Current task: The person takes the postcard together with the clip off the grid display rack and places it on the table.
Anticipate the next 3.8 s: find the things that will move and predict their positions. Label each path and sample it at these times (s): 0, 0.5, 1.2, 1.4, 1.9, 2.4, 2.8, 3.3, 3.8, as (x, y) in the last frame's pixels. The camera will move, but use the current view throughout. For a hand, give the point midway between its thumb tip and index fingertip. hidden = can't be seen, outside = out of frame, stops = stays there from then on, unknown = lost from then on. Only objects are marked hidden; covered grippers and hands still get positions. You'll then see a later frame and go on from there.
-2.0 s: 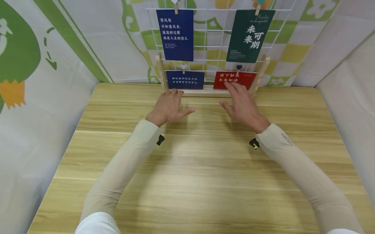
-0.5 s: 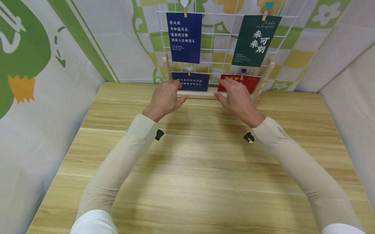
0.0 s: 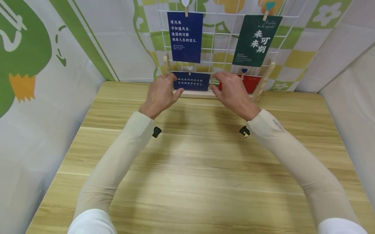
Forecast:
left hand: (175, 86) (171, 81) (168, 76) (168, 74) (168, 72) (167, 67) (167, 61) (165, 52) (165, 46)
right hand: (205, 82) (201, 74) (194, 58) (193, 54) (192, 42) (190, 32) (187, 21) (185, 12) outside

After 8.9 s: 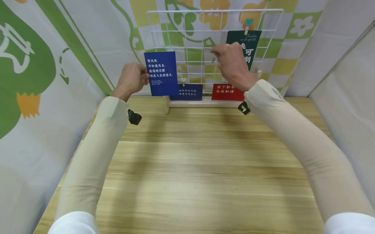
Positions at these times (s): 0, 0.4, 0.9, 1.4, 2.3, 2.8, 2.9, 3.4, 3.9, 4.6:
blue portrait postcard: (162, 74) (159, 79) (155, 88) (153, 96) (145, 108) (143, 115) (142, 116) (138, 124) (135, 127) (130, 133)
white heart clip: (214, 57) (226, 64) (240, 72) (252, 78) (267, 87) (268, 90) (268, 91) (270, 95) (266, 99) (266, 106)
left hand: (144, 79) (142, 84) (138, 92) (135, 98) (129, 110) (127, 115) (127, 117) (122, 125) (119, 129) (115, 133)
right hand: (206, 54) (220, 57) (235, 67) (247, 73) (261, 81) (263, 84) (263, 86) (265, 91) (262, 95) (261, 102)

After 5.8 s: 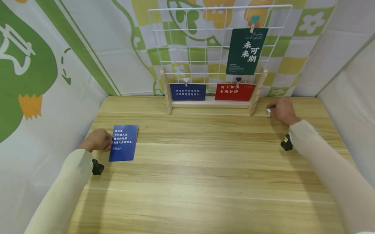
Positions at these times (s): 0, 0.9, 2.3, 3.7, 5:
blue portrait postcard: (124, 143) (119, 145) (120, 145) (113, 150) (113, 150)
left hand: (108, 143) (103, 146) (100, 148) (98, 149) (115, 131)
right hand: (263, 108) (261, 109) (261, 110) (261, 110) (265, 100)

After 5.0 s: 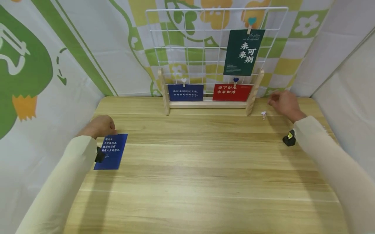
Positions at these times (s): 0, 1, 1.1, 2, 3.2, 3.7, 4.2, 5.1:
left hand: (113, 132) (138, 107) (141, 106) (159, 93) (176, 84) (185, 79) (193, 75) (204, 71)
right hand: (262, 100) (265, 86) (264, 85) (262, 68) (259, 50) (257, 41) (258, 34) (255, 22)

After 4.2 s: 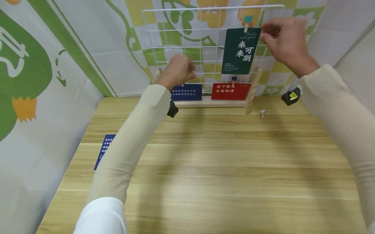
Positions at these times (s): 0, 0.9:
left hand: (190, 75) (202, 71)
right hand: (255, 33) (251, 20)

